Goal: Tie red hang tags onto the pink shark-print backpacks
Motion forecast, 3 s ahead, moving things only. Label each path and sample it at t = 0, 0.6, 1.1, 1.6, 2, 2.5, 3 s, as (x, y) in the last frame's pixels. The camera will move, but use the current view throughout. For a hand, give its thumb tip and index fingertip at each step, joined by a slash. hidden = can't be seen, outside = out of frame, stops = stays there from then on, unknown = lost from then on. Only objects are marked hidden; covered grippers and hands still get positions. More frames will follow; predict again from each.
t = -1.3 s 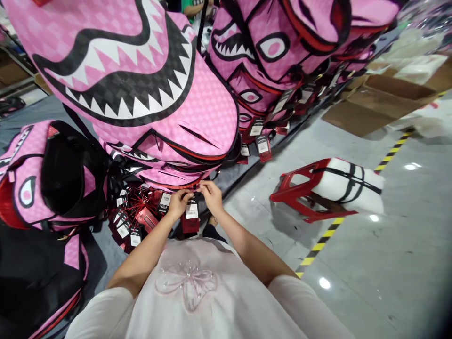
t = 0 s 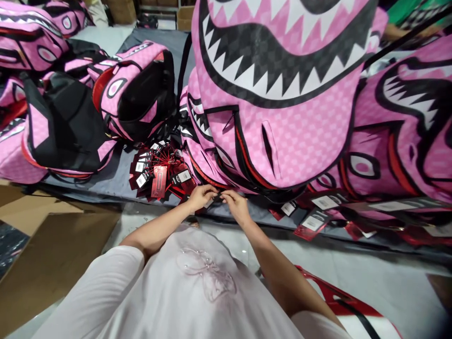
right hand: (223, 195)/(220, 195) (219, 195)/(214, 196) (217, 197)/(213, 199) (215, 197)/(212, 201) stops

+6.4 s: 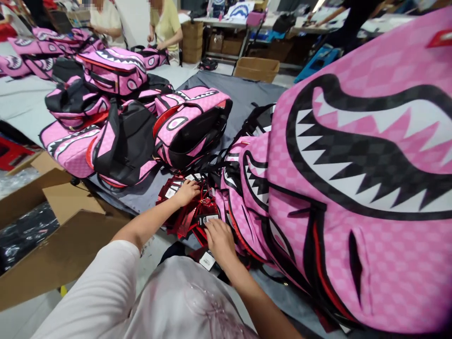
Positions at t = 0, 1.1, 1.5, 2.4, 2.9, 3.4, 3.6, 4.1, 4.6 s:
red hang tag with barcode label: hidden (236, 247) (250, 268) (276, 308) (281, 329) (269, 316) hidden hidden hidden
left hand: (197, 194)/(198, 196) (231, 225)/(235, 227) (269, 288)/(267, 284) (288, 314)/(297, 300) (292, 309)/(304, 305) (287, 299)/(292, 300) (294, 310)/(296, 310) (302, 317)/(298, 315) (293, 307)/(291, 306)
right hand: (209, 229)/(203, 225) (266, 273)/(264, 273) (304, 296)/(305, 293) (342, 333)/(327, 320) outside/(343, 338) (326, 335)/(308, 318) (321, 327)/(303, 315) (318, 323)/(308, 323) (310, 318)/(305, 324)

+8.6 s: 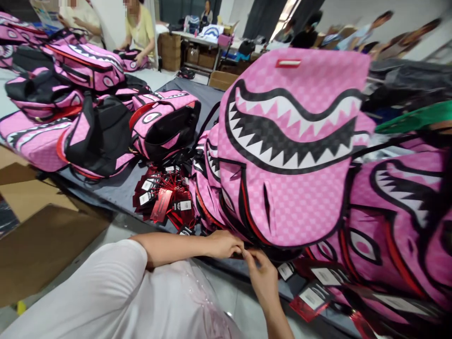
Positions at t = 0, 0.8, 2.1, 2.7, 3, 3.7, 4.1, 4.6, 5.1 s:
pink shark-print backpack: (286, 149) (286, 149) (286, 149) (286, 149) (286, 149) (286, 149) (286, 149) (288, 140) (289, 139)
left hand: (240, 253)/(241, 254) (240, 254)/(239, 253) (199, 221)/(201, 223) (174, 179)/(174, 182) (172, 177)/(171, 180) (174, 168)/(174, 168) (211, 210)/(213, 211) (222, 217)/(226, 218) (233, 223)/(241, 224)
right hand: (244, 251)/(242, 254) (242, 252)/(243, 255) (247, 255)/(249, 252) (174, 189)/(174, 186) (176, 182)/(176, 184) (177, 193)/(179, 189) (264, 244)/(257, 241) (262, 233)/(261, 232) (279, 242)/(276, 240)

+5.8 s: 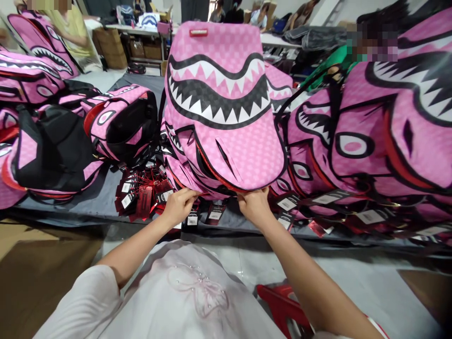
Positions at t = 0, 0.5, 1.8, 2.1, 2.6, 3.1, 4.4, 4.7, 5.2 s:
left hand: (193, 196)/(201, 195) (212, 197)/(219, 195) (211, 195)/(211, 194) (209, 198)/(213, 199) (206, 198)/(212, 199) (209, 201)/(211, 203) stops
right hand: (241, 196)/(232, 193) (231, 196)/(227, 195) (220, 200)/(214, 201) (217, 199)/(213, 199) (217, 199)/(213, 200) (215, 201)/(213, 202) stops

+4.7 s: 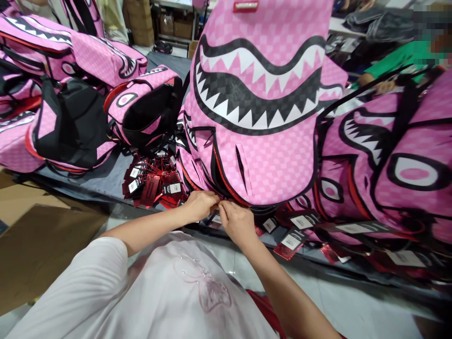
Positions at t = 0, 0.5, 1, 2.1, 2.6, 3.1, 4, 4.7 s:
left hand: (216, 204)/(216, 205) (216, 206)/(216, 206) (216, 206)/(217, 206) (216, 204)/(219, 207) (208, 192)/(211, 193) (223, 204)/(222, 206) stops
right hand: (223, 205)/(221, 209) (222, 205)/(220, 210) (222, 205)/(221, 210) (223, 206)/(221, 207) (231, 209)/(225, 207) (232, 208)/(226, 208) (232, 209)/(231, 214) (231, 207)/(228, 213)

